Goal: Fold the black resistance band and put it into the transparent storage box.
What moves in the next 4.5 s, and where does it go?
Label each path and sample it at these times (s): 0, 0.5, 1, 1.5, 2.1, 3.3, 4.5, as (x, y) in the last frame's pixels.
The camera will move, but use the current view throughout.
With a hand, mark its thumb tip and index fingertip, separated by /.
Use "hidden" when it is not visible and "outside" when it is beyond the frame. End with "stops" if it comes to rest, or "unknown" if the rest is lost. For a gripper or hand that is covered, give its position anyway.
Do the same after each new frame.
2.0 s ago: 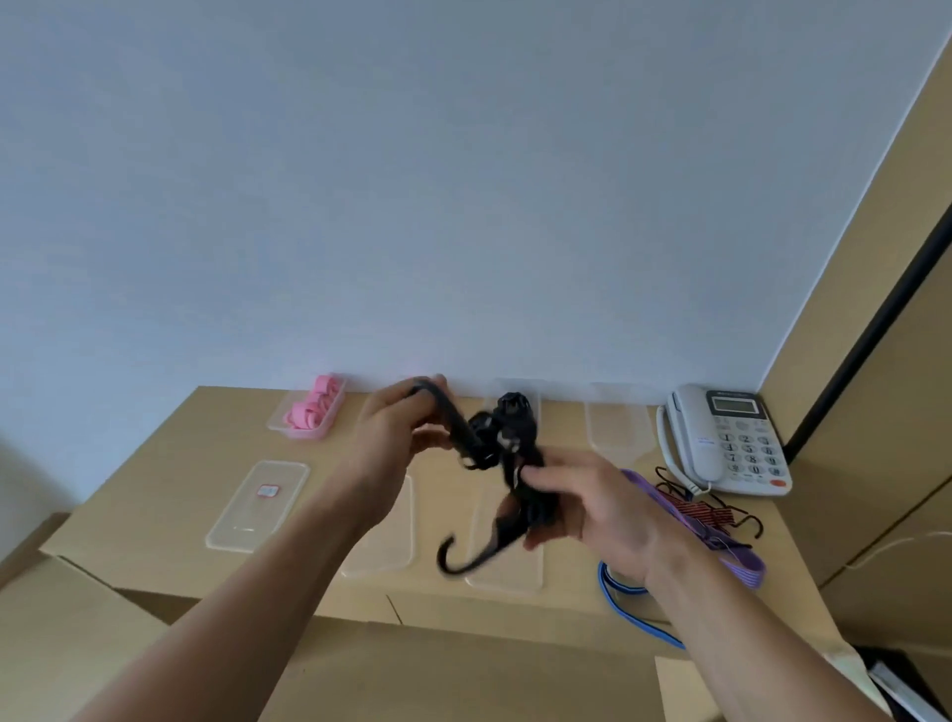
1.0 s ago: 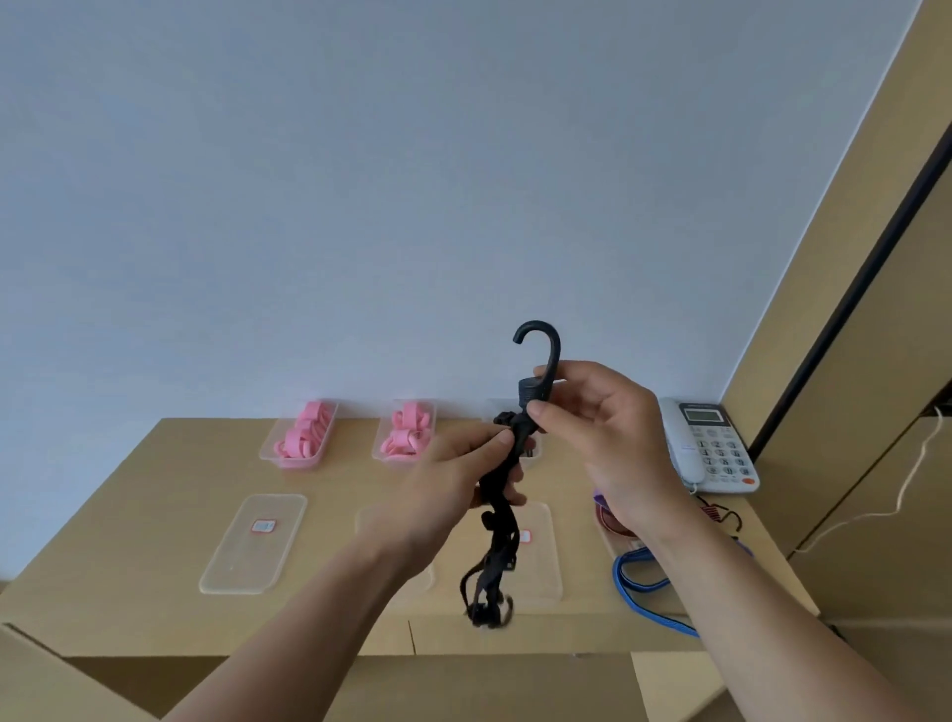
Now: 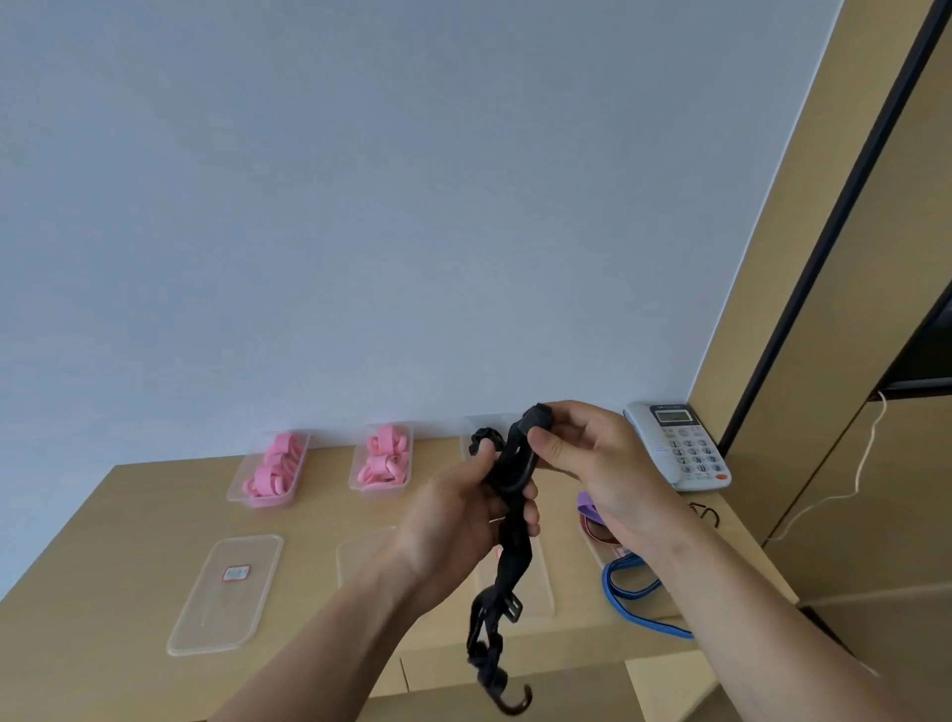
black resistance band with hooks: (510, 536) (507, 524) (496, 503) (529, 524) (521, 522) (533, 501) (500, 476)
left hand: (503, 445)/(543, 475) (509, 465)/(542, 504) (499, 433)/(530, 444) (522, 446)/(567, 486) (518, 439)/(564, 477) (535, 508)/(548, 454) (522, 504)/(504, 458)
right hand: (525, 432)/(520, 432) (527, 431)/(524, 400) (514, 473)/(509, 437) (531, 462)/(539, 432) (557, 473)/(528, 437) (560, 483)/(565, 452) (496, 478)/(496, 475)

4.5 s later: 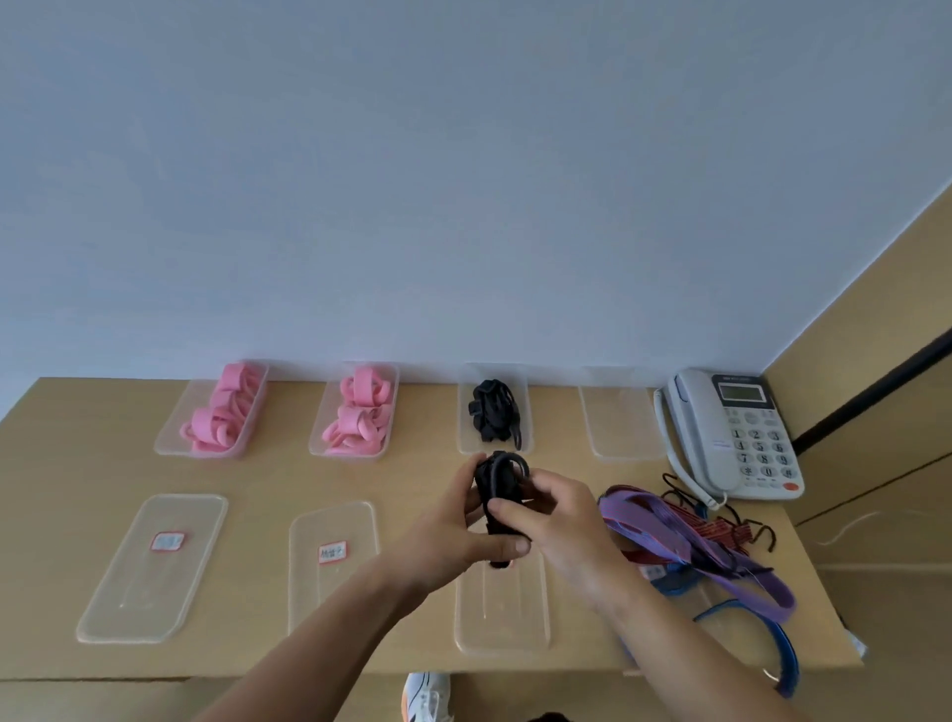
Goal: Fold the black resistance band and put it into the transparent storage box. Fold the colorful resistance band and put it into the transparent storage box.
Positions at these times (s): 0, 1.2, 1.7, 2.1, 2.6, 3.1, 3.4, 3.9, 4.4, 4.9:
black resistance band with hooks: (501, 491) (478, 425) (495, 426) stops
purple striped resistance band: (687, 543) (687, 543) (687, 543) (687, 543) (645, 539) (650, 533) (689, 516) (592, 692) outside outside
left hand: (526, 549)/(510, 462) (467, 435)/(459, 403) (472, 425)/(462, 404) (481, 426)/(463, 401) (657, 548)/(643, 477) (654, 508)/(666, 501) (691, 489)/(724, 493) outside unknown
right hand: (494, 501)/(495, 496) (484, 431)/(490, 433) (512, 426)/(521, 421) (515, 437)/(528, 425) (697, 580)/(716, 534) (741, 556)/(728, 529) (803, 542)/(788, 510) outside unknown

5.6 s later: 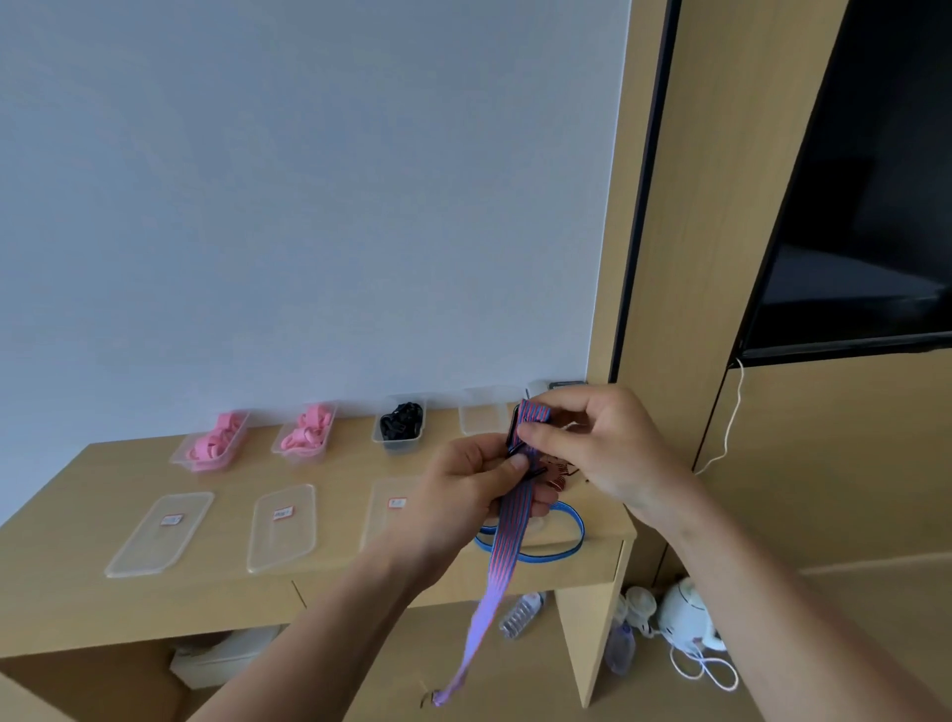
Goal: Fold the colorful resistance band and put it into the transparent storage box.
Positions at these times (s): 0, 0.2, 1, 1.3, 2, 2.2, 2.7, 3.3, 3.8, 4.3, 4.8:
purple striped resistance band: (519, 473) (512, 468) (503, 489) (499, 485) (500, 476) (491, 488) (487, 483) (496, 494) (506, 494) (494, 503) (499, 497)
left hand: (517, 460)/(542, 461) (515, 444)/(532, 481) (495, 436)/(531, 455) (491, 446)/(527, 453) (485, 435)/(520, 482) (480, 426)/(513, 459) (475, 438)/(504, 453) (491, 450)/(521, 481) (481, 451)/(531, 499) (483, 449)/(515, 479) (494, 455)/(521, 469)
right hand: (517, 425)/(515, 423) (526, 412)/(525, 406) (506, 469)/(504, 453) (496, 472)/(492, 429) (503, 448)/(498, 419) (510, 449)/(486, 425) (488, 487)/(485, 471) (498, 473)/(493, 446) (516, 455)/(513, 432) (494, 515)/(501, 513) (497, 475)/(494, 448)

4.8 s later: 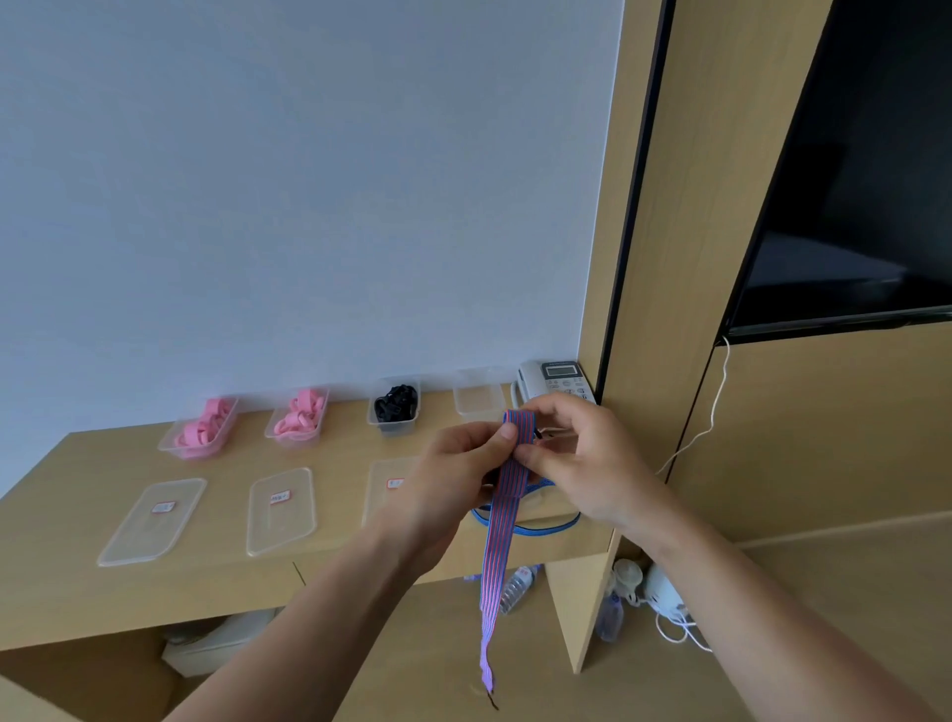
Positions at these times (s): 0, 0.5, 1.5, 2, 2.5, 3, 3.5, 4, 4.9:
purple striped resistance band: (513, 467) (533, 454) (519, 468) (528, 445) (505, 467) (516, 470) (523, 440) (502, 470) (519, 472)
left hand: (512, 425)/(537, 439) (517, 420)/(552, 462) (519, 442)/(521, 420) (508, 420)/(554, 473) (502, 410)/(531, 428) (519, 432)/(541, 443) (510, 409)/(544, 464) (498, 419)/(522, 434) (530, 437)/(537, 465)
right hand: (514, 445)/(512, 418) (539, 423)/(541, 394) (513, 471)/(513, 419) (533, 427)/(541, 386) (504, 475)/(511, 456) (517, 467)/(510, 418) (529, 432)/(537, 387) (507, 466)/(511, 454) (522, 469)/(525, 417)

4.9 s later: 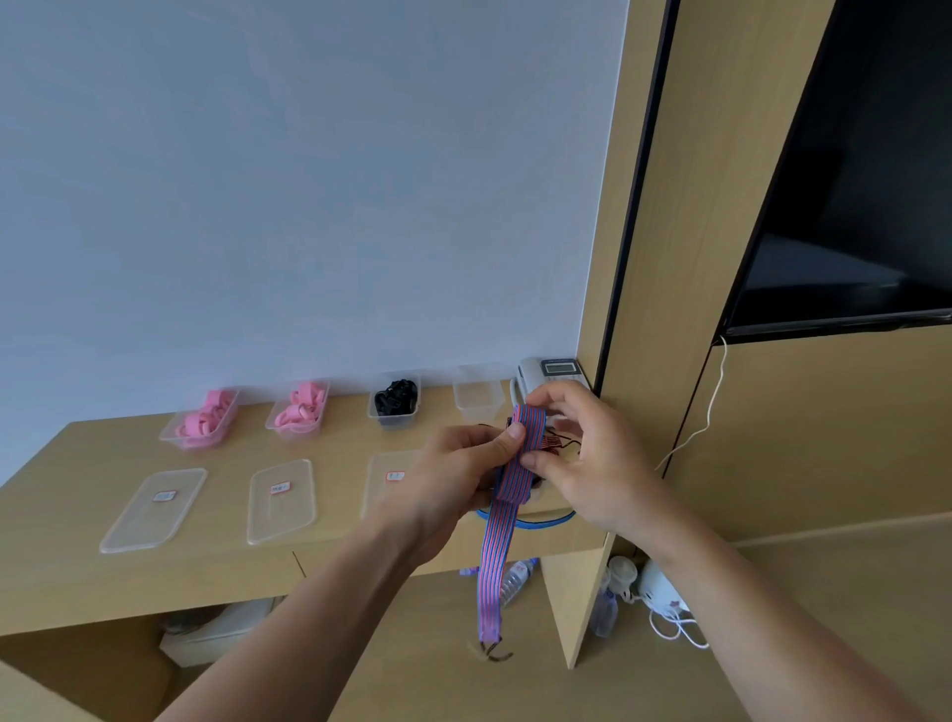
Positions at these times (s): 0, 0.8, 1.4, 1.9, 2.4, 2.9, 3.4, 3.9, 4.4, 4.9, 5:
purple striped resistance band: (519, 460) (507, 471) (505, 461) (508, 462) (515, 452) (525, 428) (510, 443) (525, 457) (535, 427) (526, 471) (523, 471)
left hand: (530, 425)/(536, 454) (508, 409)/(532, 448) (519, 433)/(539, 441) (516, 420)/(537, 443) (515, 401)/(549, 431) (499, 414)/(552, 473) (506, 401)/(539, 431) (529, 420)/(563, 441) (522, 422)/(554, 456) (520, 417)/(545, 438) (522, 434)/(535, 440)
right hand: (522, 457)/(526, 406) (510, 458)/(504, 439) (505, 465)/(503, 411) (513, 453)/(515, 399) (521, 445)/(520, 389) (541, 421)/(528, 374) (514, 470)/(512, 454) (515, 459)/(514, 413) (524, 435)/(537, 373) (525, 488)/(522, 451) (508, 506)/(516, 450)

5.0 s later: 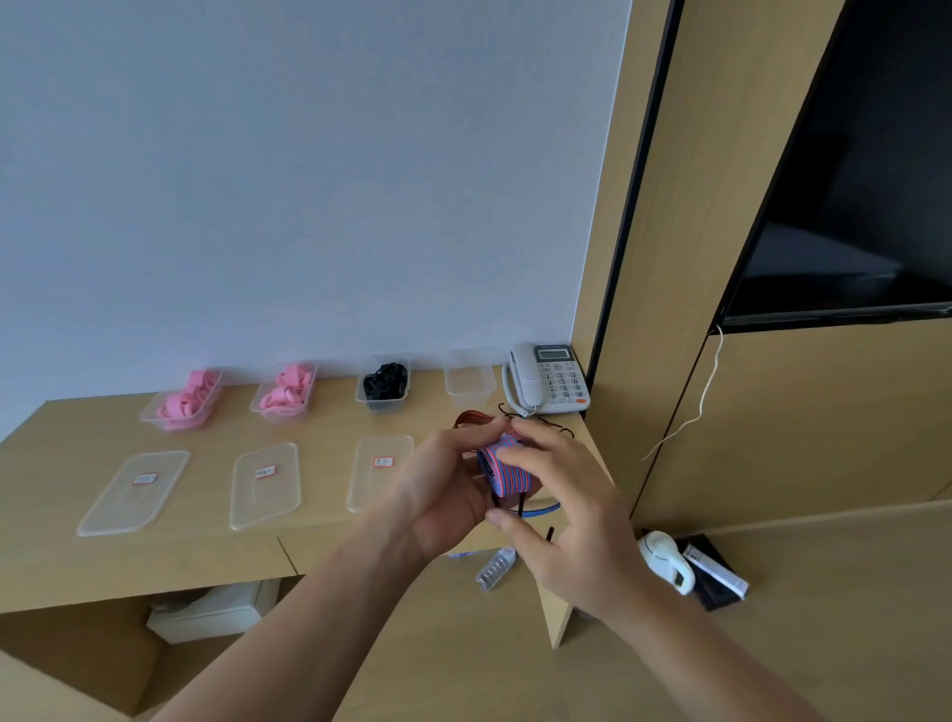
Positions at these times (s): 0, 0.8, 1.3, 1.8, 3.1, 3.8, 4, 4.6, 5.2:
purple striped resistance band: (510, 467) (534, 455) (506, 411) (466, 355) (472, 374) stops
red striped resistance band: (476, 420) (476, 420) (476, 420) (476, 420) (476, 420) (494, 406) (494, 375) (528, 349) (554, 370)
left hand: (511, 428)/(524, 435) (550, 445)/(537, 415) (513, 408)/(509, 388) (455, 369)/(445, 367) (490, 469)/(474, 454) (486, 451)/(466, 430) (479, 422)/(461, 403) (503, 401)/(503, 400) (517, 409)/(521, 415)
right hand: (494, 504)/(503, 446) (552, 457)/(538, 467) (507, 414)/(503, 390) (465, 359)/(467, 345) (517, 479)/(519, 460) (503, 433)/(506, 421) (509, 406)/(510, 402) (543, 381)/(537, 381) (554, 397)/(547, 387)

